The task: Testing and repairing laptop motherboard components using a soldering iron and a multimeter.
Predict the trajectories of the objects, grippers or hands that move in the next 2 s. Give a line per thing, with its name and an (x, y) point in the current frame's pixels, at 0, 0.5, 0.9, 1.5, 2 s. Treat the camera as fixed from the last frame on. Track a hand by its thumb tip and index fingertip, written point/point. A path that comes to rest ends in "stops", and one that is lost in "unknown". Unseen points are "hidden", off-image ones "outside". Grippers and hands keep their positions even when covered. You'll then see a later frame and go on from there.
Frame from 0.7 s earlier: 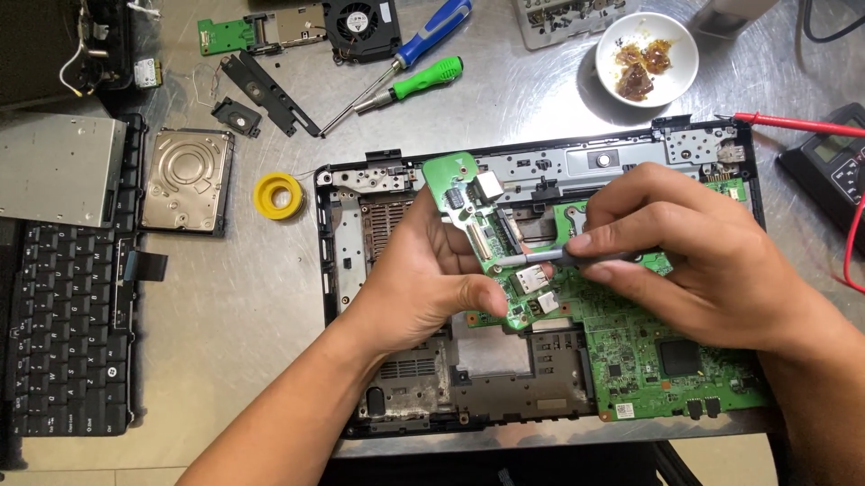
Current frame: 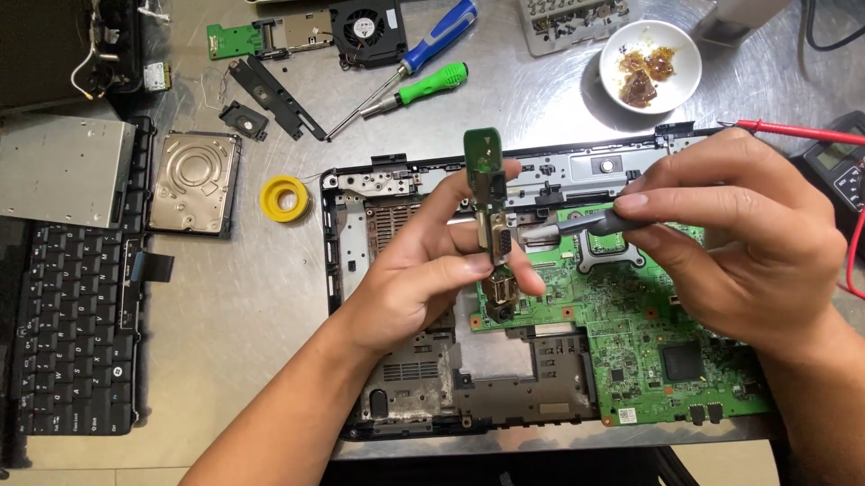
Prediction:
left hand: (490, 257)/(513, 166) (493, 260)/(507, 174) (502, 252)/(510, 196) (502, 263)/(526, 195) (505, 251)/(512, 191)
right hand: (624, 217)/(629, 204) (633, 227)/(627, 203) (626, 207)/(623, 191) (637, 211)/(630, 192) (638, 207)/(598, 199)

